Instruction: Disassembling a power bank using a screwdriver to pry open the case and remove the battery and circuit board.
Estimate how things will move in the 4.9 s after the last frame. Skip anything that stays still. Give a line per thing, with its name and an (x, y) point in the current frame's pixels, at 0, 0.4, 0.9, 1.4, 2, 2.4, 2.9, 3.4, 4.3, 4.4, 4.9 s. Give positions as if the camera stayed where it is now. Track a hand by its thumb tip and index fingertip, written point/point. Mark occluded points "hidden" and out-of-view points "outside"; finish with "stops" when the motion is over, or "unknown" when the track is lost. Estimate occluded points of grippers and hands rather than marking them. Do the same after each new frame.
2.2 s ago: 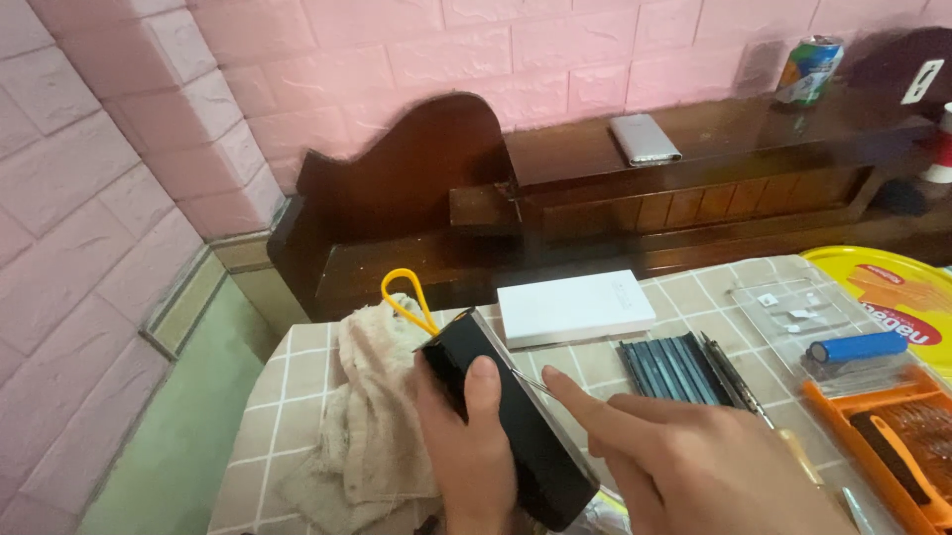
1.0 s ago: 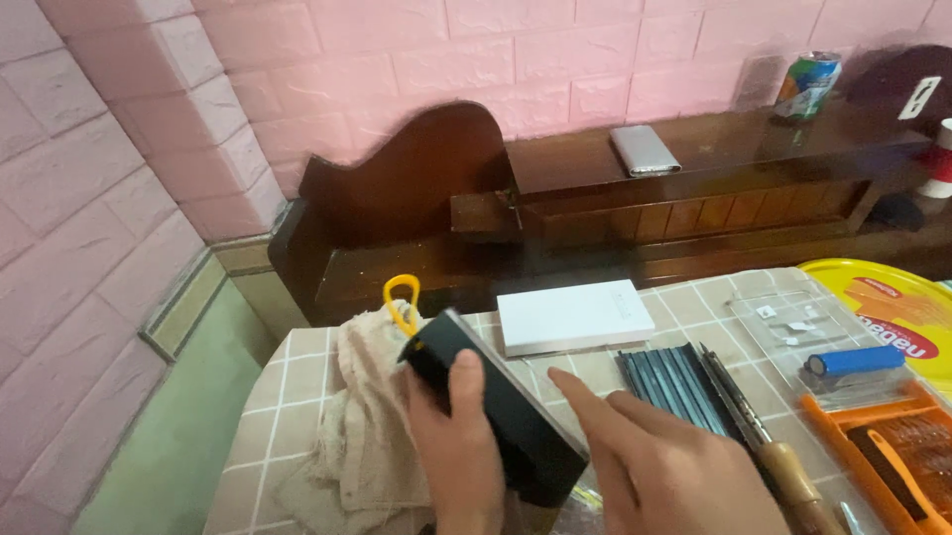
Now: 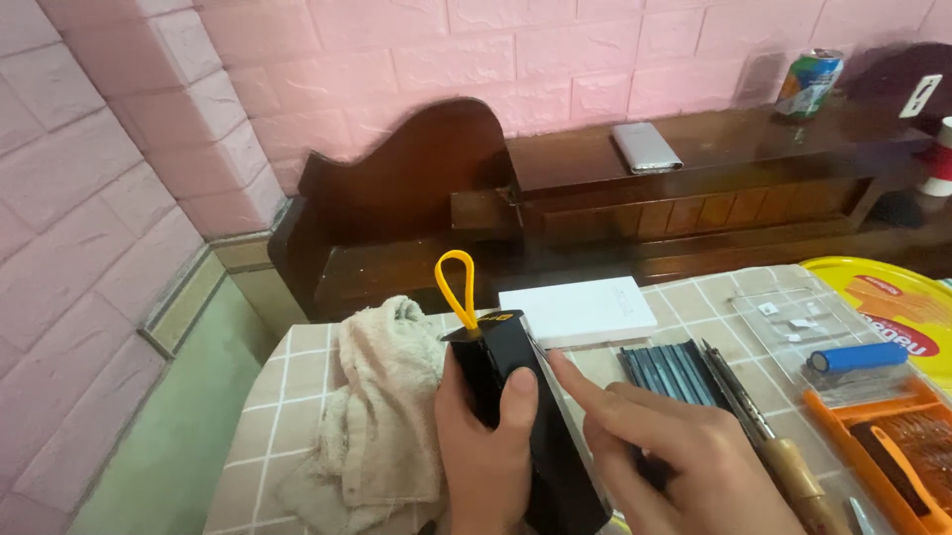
black power bank with clear cover and yellow loop: (530, 424) (531, 425) (528, 422) (518, 420) (510, 390) (516, 390) (533, 403) (522, 398) (566, 385) (558, 383) (507, 372)
blue-handled screwdriver: (546, 352) (539, 346) (532, 359) (529, 371) (644, 442) (650, 442) (662, 434) (624, 429) (635, 408) (635, 404) (679, 379)
left hand: (524, 371)/(504, 332) (523, 370)/(507, 335) (512, 368)/(497, 330) (492, 360)/(493, 330) (498, 347)/(475, 334) (504, 347)/(493, 339) (515, 357)/(495, 331) (523, 360)/(496, 332) (587, 398)/(556, 348) (584, 400)/(545, 349) (527, 382)/(491, 355)
right hand: (591, 435)/(544, 354) (583, 427)/(541, 347) (595, 435)/(531, 362) (595, 453)/(525, 377) (611, 439)/(545, 379) (606, 434)/(547, 375) (606, 416)/(553, 360) (579, 435)/(545, 382) (621, 454)/(566, 386) (631, 456)/(568, 376) (632, 361)/(597, 371)

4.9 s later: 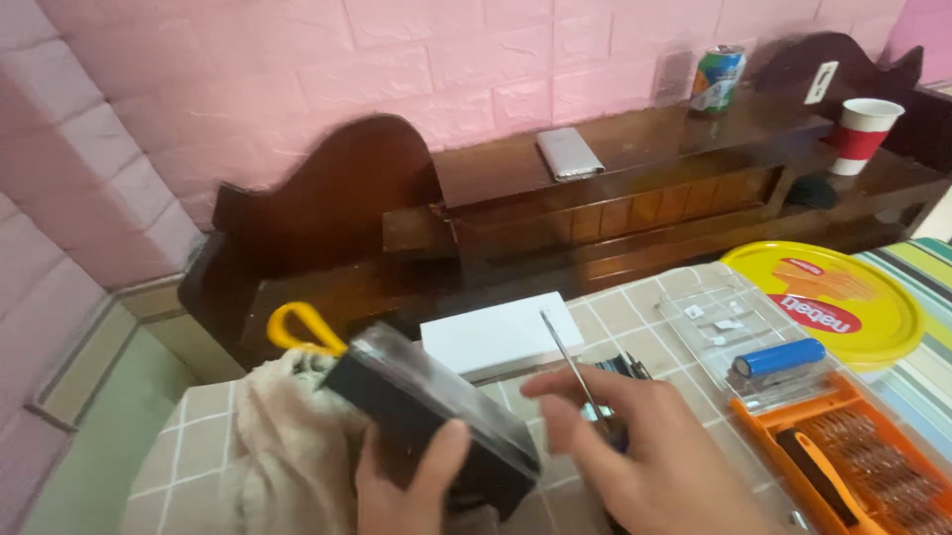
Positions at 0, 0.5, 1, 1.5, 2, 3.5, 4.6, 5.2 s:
black power bank with clear cover and yellow loop: (431, 416) (353, 406) (362, 419) (372, 427) (380, 429) (365, 426) (397, 406) (392, 408)
blue-handled screwdriver: (599, 412) (487, 521) (523, 428) (517, 429) (532, 419) (508, 500) (502, 463) (500, 474)
left hand: (450, 427)/(415, 398) (342, 417)/(367, 376) (398, 416)/(352, 380) (415, 410)/(370, 370) (388, 395)/(351, 358) (331, 437)/(363, 377) (418, 421)/(413, 403) (396, 423)/(429, 385)
right hand: (548, 399)/(517, 410) (475, 527)/outside (509, 440)/(491, 508) (509, 447)/(484, 472) (489, 439)/(467, 475) (490, 525)/outside (489, 482)/outside (490, 482)/outside

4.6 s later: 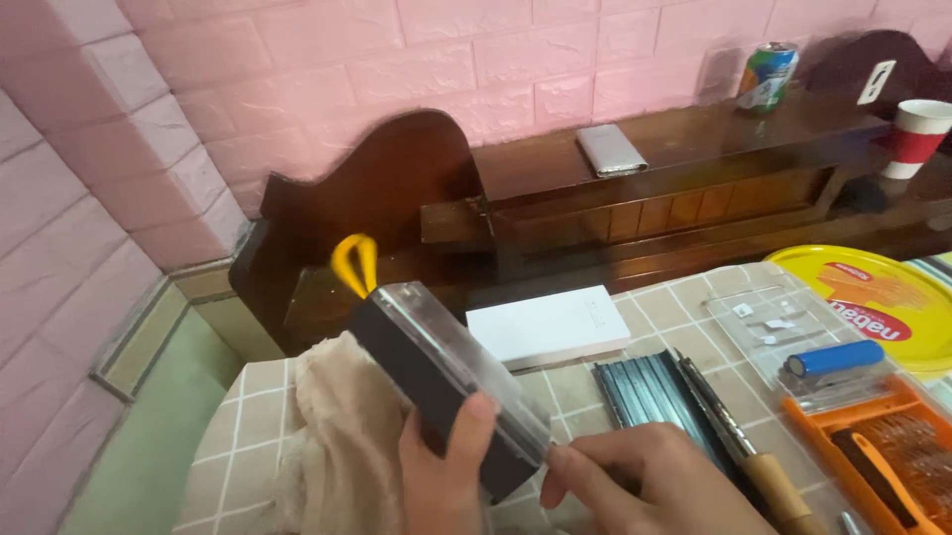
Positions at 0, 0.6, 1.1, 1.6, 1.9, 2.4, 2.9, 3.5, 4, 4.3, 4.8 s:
black power bank with clear cover and yellow loop: (449, 386) (448, 386) (440, 383) (420, 387) (428, 384) (425, 380) (456, 382) (452, 384) (427, 392) (459, 407) (466, 413)
blue-handled screwdriver: (556, 444) (555, 454) (561, 476) (566, 463) (569, 473) (555, 451) (562, 418) (554, 448) (559, 446) (557, 437) (579, 416)
left hand: (471, 400)/(462, 385) (455, 399)/(481, 367) (407, 395)/(439, 344) (369, 399)/(424, 346) (389, 394)/(434, 337) (422, 403)/(467, 366) (455, 407)/(499, 370) (386, 389)/(473, 341) (364, 380)/(509, 364) (403, 373)/(560, 389) (412, 371)/(571, 404)
right hand: (544, 461)/(543, 518) (544, 461)/(556, 521) (547, 475)/outside (520, 486)/outside (533, 479)/outside (548, 461)/outside (561, 434)/(577, 502) (544, 466)/(563, 518) (558, 453)/(577, 510) (564, 439)/(566, 487) (577, 426)/(585, 464)

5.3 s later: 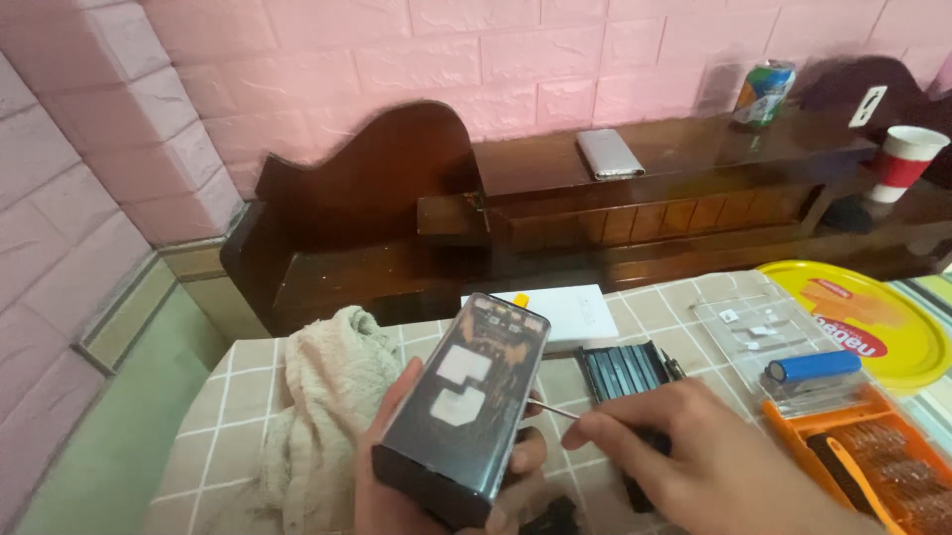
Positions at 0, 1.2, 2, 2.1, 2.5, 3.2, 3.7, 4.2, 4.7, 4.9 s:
black power bank with clear cover and yellow loop: (466, 404) (455, 400) (485, 404) (458, 403) (465, 404) (459, 398) (439, 390) (403, 386) (419, 379) (422, 376)
blue-handled screwdriver: (574, 418) (567, 411) (586, 421) (568, 426) (559, 460) (560, 472) (547, 444) (560, 463) (550, 450) (567, 456)
left hand: (410, 355)/(535, 389) (395, 369)/(522, 390) (436, 378)/(530, 375) (405, 371)/(524, 384) (408, 359)/(542, 402) (406, 358)/(518, 364) (374, 361)/(496, 371) (337, 385)/(436, 353) (397, 391)/(452, 363) (439, 397)/(446, 368)
right hand: (576, 424)/(578, 463) (570, 415)/(564, 460) (591, 438)/(577, 454) (574, 441)/(563, 465) (550, 456)/(554, 513) (550, 472)/(575, 531) (546, 444)/(566, 518) (549, 465)/outside (550, 450)/(564, 519) (559, 457)/(575, 529)

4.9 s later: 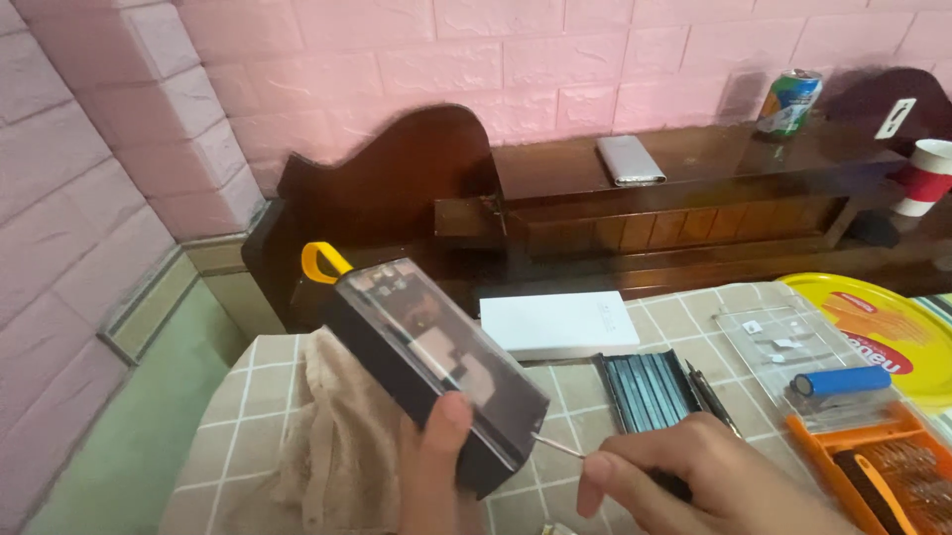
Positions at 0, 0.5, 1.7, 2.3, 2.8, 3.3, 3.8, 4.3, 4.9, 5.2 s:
black power bank with clear cover and yellow loop: (436, 372) (427, 366) (461, 395) (445, 394) (455, 398) (454, 395) (455, 394) (413, 386) (432, 393) (439, 392)
blue-handled screwdriver: (582, 456) (572, 436) (596, 448) (625, 450) (614, 448) (617, 436) (602, 435) (623, 444) (624, 453) (617, 471)
left hand: (454, 393)/(459, 365) (448, 395)/(443, 350) (552, 393)/(487, 360) (529, 387)/(482, 378) (540, 387)/(493, 383) (544, 388)/(490, 364) (540, 391)/(489, 367) (477, 383)/(371, 355) (448, 406)/(433, 351) (462, 404)/(458, 344)
right hand: (574, 456)/(588, 529) (582, 430)/(600, 481) (592, 439)/(563, 495) (622, 445)/(587, 505) (608, 451)/(577, 500) (617, 436)/(576, 486) (605, 441)/(564, 475) (618, 436)/(579, 496) (613, 451)/(571, 496) (607, 471)/(570, 522)

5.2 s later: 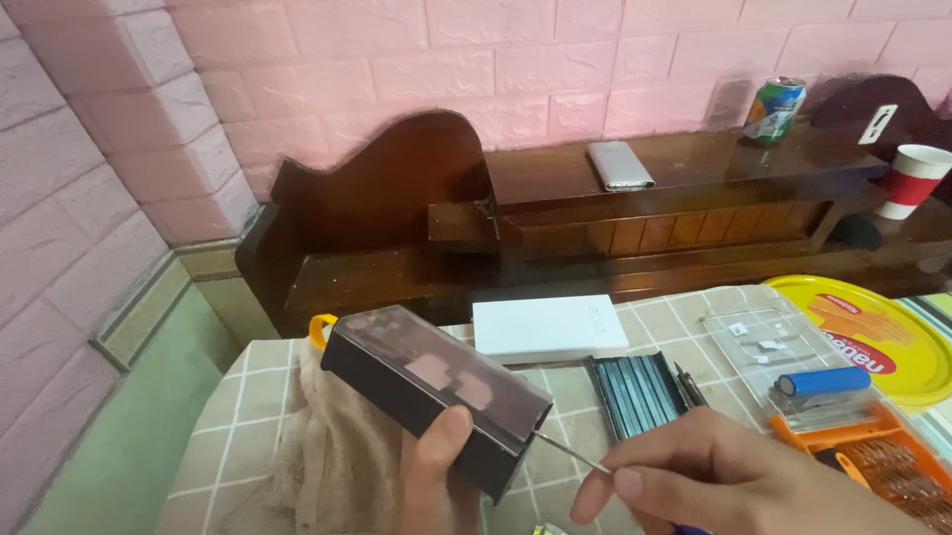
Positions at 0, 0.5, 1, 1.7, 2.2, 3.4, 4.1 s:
black power bank with clear cover and yellow loop: (436, 397) (436, 392) (466, 391) (488, 403) (481, 405) (434, 389) (431, 387)
blue-handled screwdriver: (610, 473) (594, 471) (627, 506) (653, 512) (655, 502) (630, 484) (651, 481)
left hand: (459, 409)/(454, 349) (472, 400)/(467, 347) (504, 410)/(488, 378) (527, 423)/(504, 374) (530, 430)/(530, 389) (416, 392)/(467, 357) (415, 383)/(467, 363)
right hand: (599, 473)/(564, 523) (587, 469)/(557, 508) (563, 441)/(560, 502) (602, 461)/(594, 470) (594, 451)/(590, 467) (600, 456)/(603, 478) (590, 434)/(582, 500)

